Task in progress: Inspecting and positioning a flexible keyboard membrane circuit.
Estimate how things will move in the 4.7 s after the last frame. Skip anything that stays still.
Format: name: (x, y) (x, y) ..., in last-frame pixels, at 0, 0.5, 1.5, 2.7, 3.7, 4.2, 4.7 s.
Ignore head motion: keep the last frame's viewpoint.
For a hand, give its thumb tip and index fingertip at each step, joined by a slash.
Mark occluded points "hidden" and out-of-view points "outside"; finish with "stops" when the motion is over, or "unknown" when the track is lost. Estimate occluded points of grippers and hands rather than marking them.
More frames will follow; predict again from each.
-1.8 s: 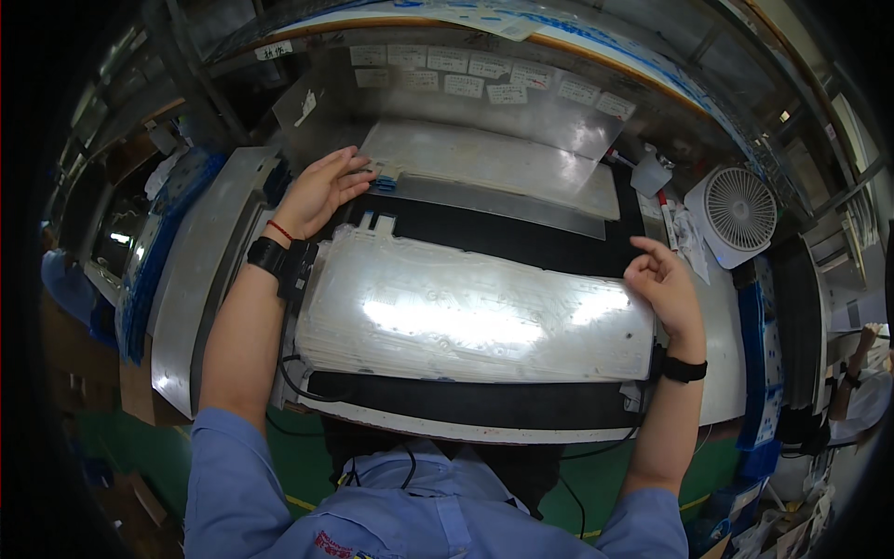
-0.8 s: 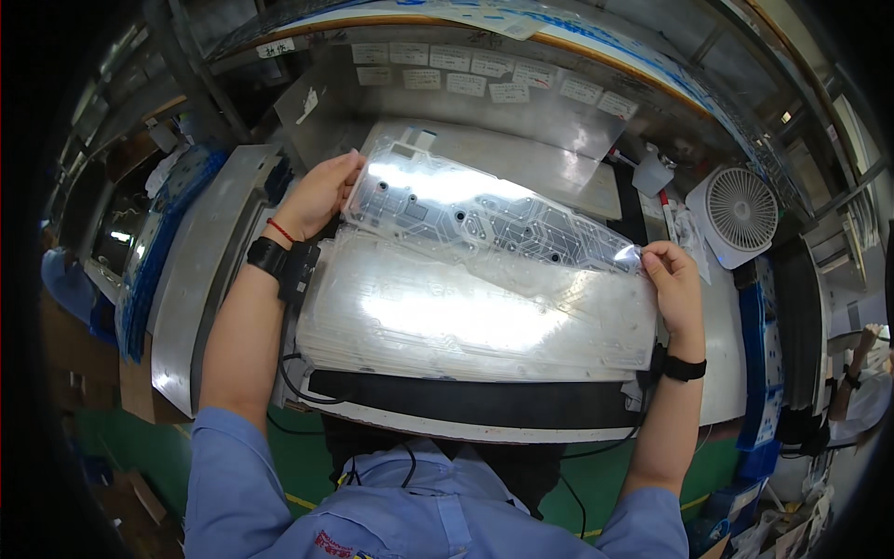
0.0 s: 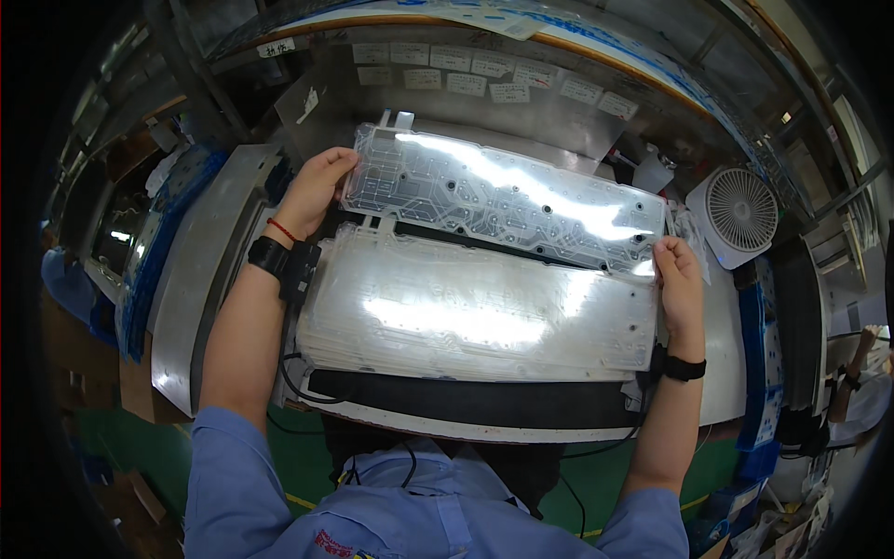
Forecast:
clear keyboard membrane circuit: (503, 200) (503, 183) (499, 213) (495, 162) (495, 162) hidden hidden
clear keyboard membrane circuit: (478, 307) (478, 307) (478, 307) (477, 305) (492, 230) (514, 188) (517, 198)
left hand: (355, 156)/(362, 162) (340, 142)/(356, 154) (356, 154)/(367, 153) (345, 152)/(356, 152) (367, 157)/(373, 168) (346, 146)/(357, 158) (365, 160)/(374, 162)
right hand: (657, 243)/(650, 245) (668, 240)/(656, 246) (647, 255)/(650, 231) (624, 286)/(622, 272) (662, 245)/(657, 240) (686, 245)/(676, 252) (674, 248)/(676, 235)

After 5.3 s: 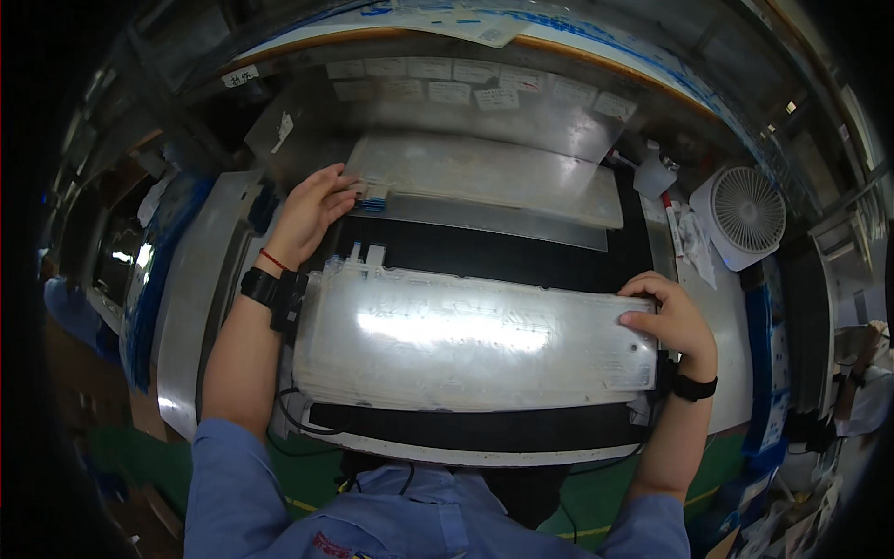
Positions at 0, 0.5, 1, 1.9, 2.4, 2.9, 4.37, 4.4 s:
clear keyboard membrane circuit: (476, 341) (474, 335) (495, 265) (510, 207) (514, 206) (523, 200) (484, 177) (484, 177)
left hand: (331, 173)/(344, 167) (331, 176)/(343, 174) (351, 183)/(368, 205) (351, 182)/(362, 185) (350, 185)/(361, 187) (344, 177)/(358, 182) (336, 175)/(347, 169) (336, 176)/(347, 169)
right hand: (627, 320)/(624, 298) (640, 290)/(637, 284) (657, 262)/(652, 259) (674, 248)/(665, 251) (678, 248)/(669, 253) (686, 249)/(673, 252) (622, 313)/(621, 294) (623, 311)/(622, 294)

